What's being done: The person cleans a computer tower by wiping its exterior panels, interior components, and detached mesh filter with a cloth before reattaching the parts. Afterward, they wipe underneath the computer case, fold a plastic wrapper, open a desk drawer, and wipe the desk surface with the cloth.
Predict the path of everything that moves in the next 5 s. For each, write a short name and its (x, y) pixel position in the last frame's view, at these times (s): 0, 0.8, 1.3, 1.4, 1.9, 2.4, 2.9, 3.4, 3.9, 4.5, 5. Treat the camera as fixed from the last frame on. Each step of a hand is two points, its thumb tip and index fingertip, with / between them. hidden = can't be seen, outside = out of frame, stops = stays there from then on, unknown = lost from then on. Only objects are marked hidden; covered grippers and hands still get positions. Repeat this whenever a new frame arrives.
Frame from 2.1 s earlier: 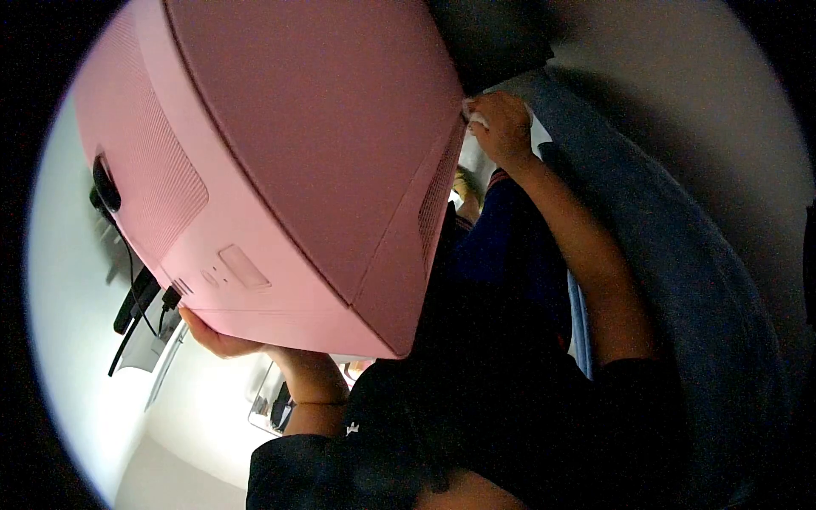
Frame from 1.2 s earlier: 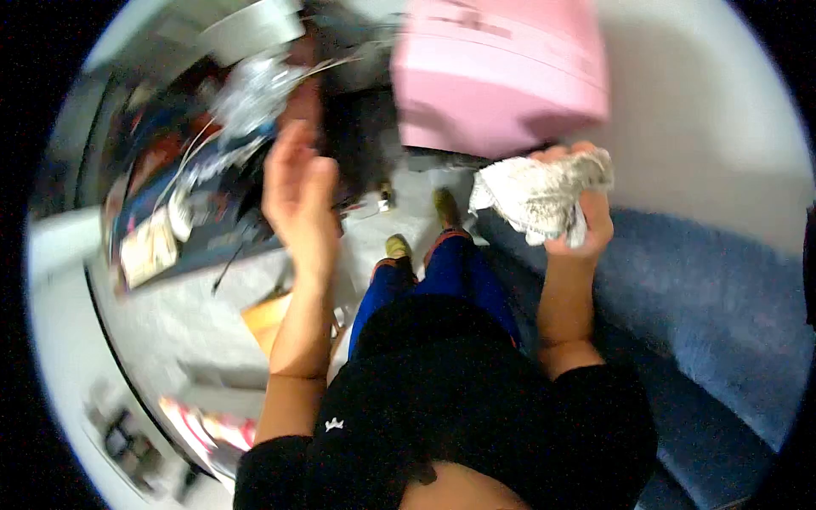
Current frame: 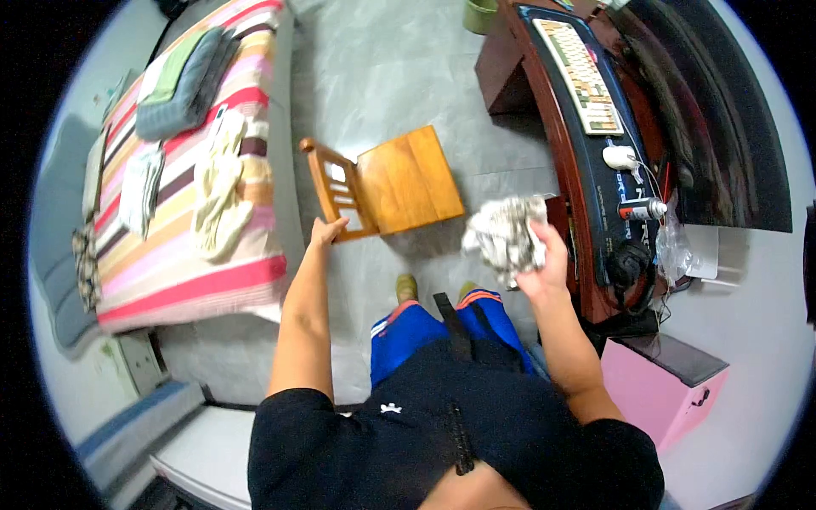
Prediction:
dirty white cloth: (505, 237) (583, 170) (566, 85) (541, 47) outside outside outside outside outside outside (149, 16)
wooden chair: (389, 185) (470, 149) (512, 143) (512, 131) (495, 152) stops
left hand: (347, 219)/(328, 219) (480, 135)/(463, 128) (525, 148)/(518, 143) (521, 139)/(519, 135) outside outside unknown
right hand: (537, 223)/(518, 209) (599, 165)/(588, 154) (588, 83)/(569, 75) (565, 44)/(547, 39) outside outside outside outside outside outside (149, 12)/(148, 16)

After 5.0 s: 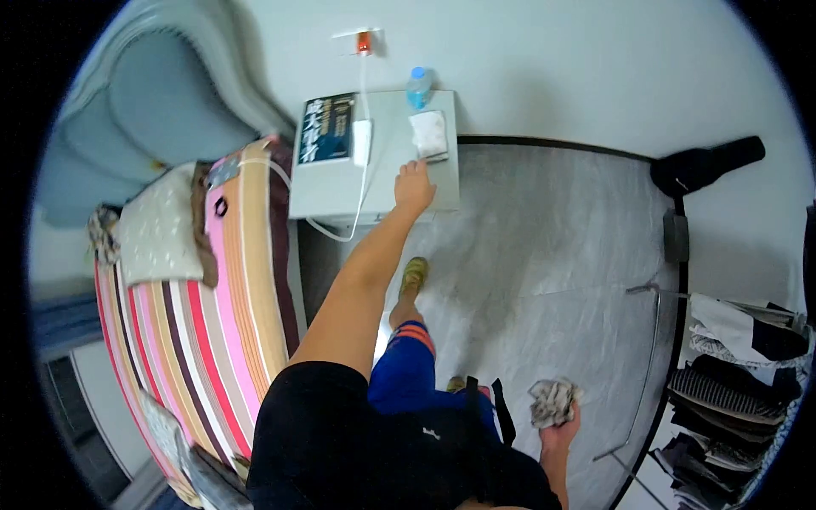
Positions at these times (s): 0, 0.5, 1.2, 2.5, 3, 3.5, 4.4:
dirty white cloth: (553, 402) (535, 410) outside outside outside outside outside
white cloth with gray stripe: (428, 134) (453, 163) outside outside outside outside outside
left hand: (433, 189)/(425, 165) (456, 167)/(451, 166) outside outside outside outside outside
right hand: (579, 399)/(568, 383) (564, 417)/(557, 399) outside outside outside outside outside

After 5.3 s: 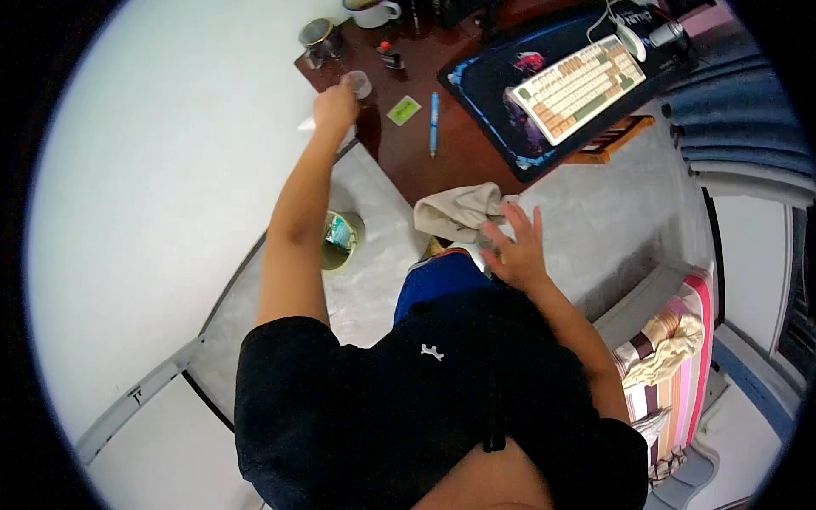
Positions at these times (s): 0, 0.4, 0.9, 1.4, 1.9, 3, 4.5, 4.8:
white cloth with gray stripe: (326, 130) (602, 190) (746, 180) (755, 116) (729, 47) (695, 19) (670, 32) (721, 51)
left hand: (349, 96)/(345, 89) (579, 107)/(582, 120) (743, 140)/(742, 150) (760, 112)/(757, 110) (731, 64)/(729, 55) unknown
right hand: (488, 251)/(490, 224) (634, 234)/(650, 200) (760, 187)/(743, 169) (755, 119)/(746, 112) (730, 48)/(730, 47) (691, 8)/(693, 15) (673, 31)/(668, 28) (726, 53)/(718, 46)

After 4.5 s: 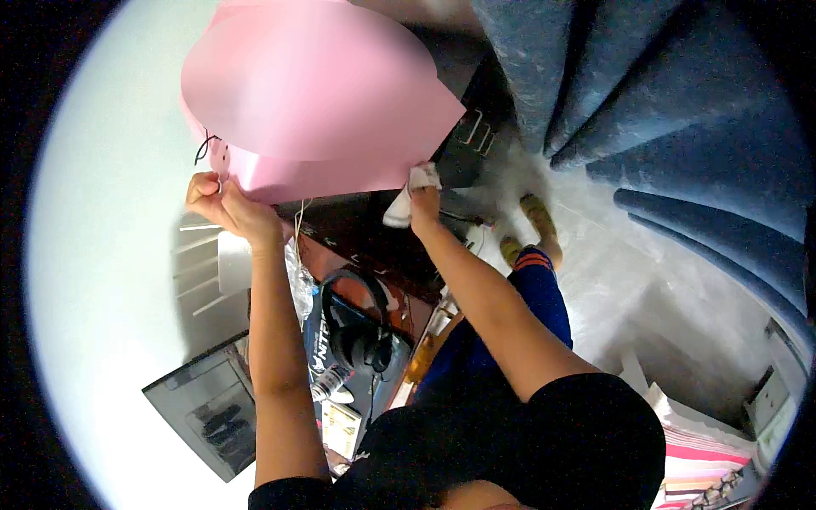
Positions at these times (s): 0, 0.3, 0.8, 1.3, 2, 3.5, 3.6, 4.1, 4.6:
white cloth with gray stripe: (413, 193) (454, 232) (303, 204) outside (417, 50) (427, 52) (435, 56) (417, 3) (371, 3)
left hand: (231, 178)/(215, 183) (270, 247)/(241, 246) (336, 236)/(316, 225) (358, 82)/(338, 41) (299, 30)/(284, 18) (305, 18)/(285, 8) (303, 21)/(284, 10) (307, 18)/(286, 9) (313, 15)/(286, 9)
right hand: (415, 179)/(413, 171) (477, 209)/(454, 195) (472, 216)/(467, 182) outside (424, 68)/(412, 58) (431, 50)/(427, 54) (436, 57)/(433, 61) outside outside

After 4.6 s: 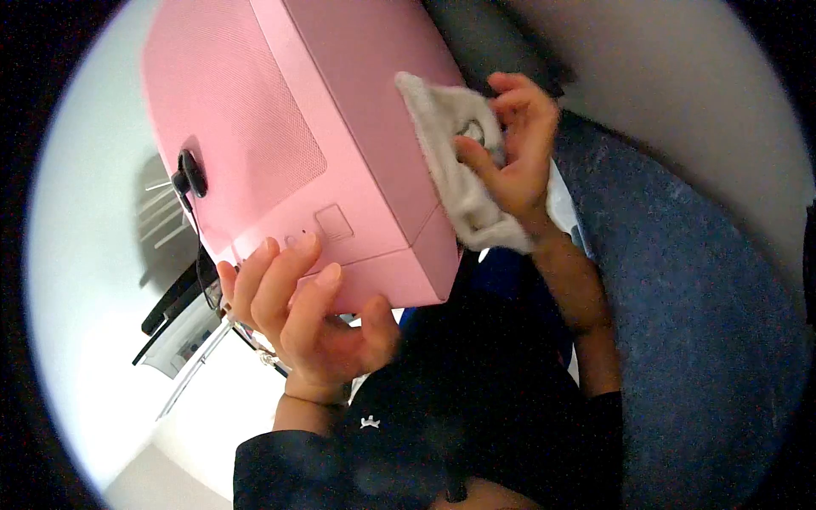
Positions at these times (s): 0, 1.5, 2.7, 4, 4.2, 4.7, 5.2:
white cloth with gray stripe: (456, 159) (407, 41) (451, 267) (554, 204) (599, 171) (550, 204) (589, 184)
glass computer side panel: hidden hidden hidden (301, 199) (305, 183) (290, 202) (274, 256)
left hand: (365, 294)/(321, 273) (344, 369)/(310, 357) (273, 341)/(244, 324) (341, 269)/(304, 249) (350, 253)/(309, 237) (337, 266)/(318, 275) (274, 277)/(257, 276)
right hand: (477, 135)/(499, 102) (382, 12)/(384, 1) (463, 232)/(443, 174) (553, 171)/(495, 44) (607, 103)/(558, 23) (541, 144)/(509, 83) (590, 144)/(558, 64)

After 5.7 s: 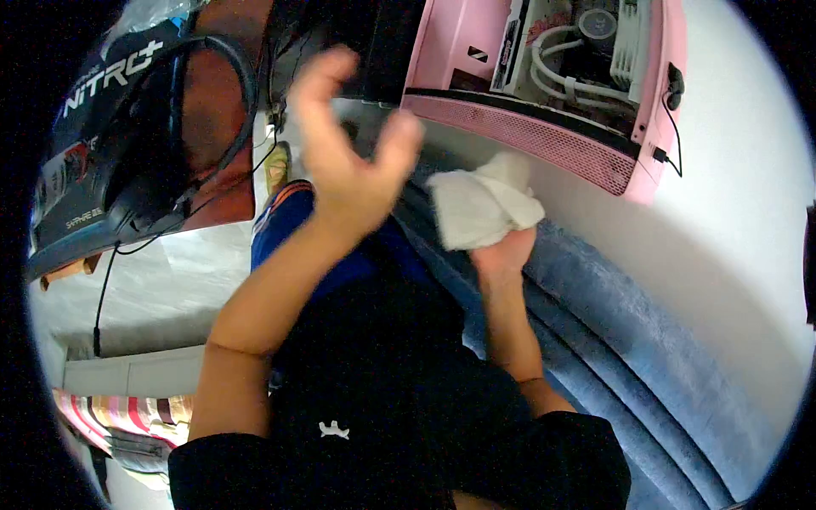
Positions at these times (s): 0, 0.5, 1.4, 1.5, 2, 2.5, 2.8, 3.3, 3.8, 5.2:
white cloth with gray stripe: (485, 204) (434, 115) (446, 115) (436, 108) (466, 114) (445, 156) (364, 164) (350, 13) outside outside
glass computer side panel: (312, 38) (312, 38) (312, 38) (312, 38) (312, 38) (312, 38) (312, 38) outside outside outside
left hand: (400, 112)/(349, 66) (444, 152)/(441, 124) (450, 145)/(466, 114) (438, 141)/(450, 108) (455, 144)/(465, 108) (403, 176)/(431, 81) (357, 160)/(354, 77) outside unknown
right hand: (532, 195)/(507, 167) (463, 192)/(447, 189) (452, 200)/(443, 197) (451, 200)/(442, 197) (436, 192)/(426, 188) (530, 185)/(508, 111) (388, 145)/(377, 113) (333, 22)/outside outside outside

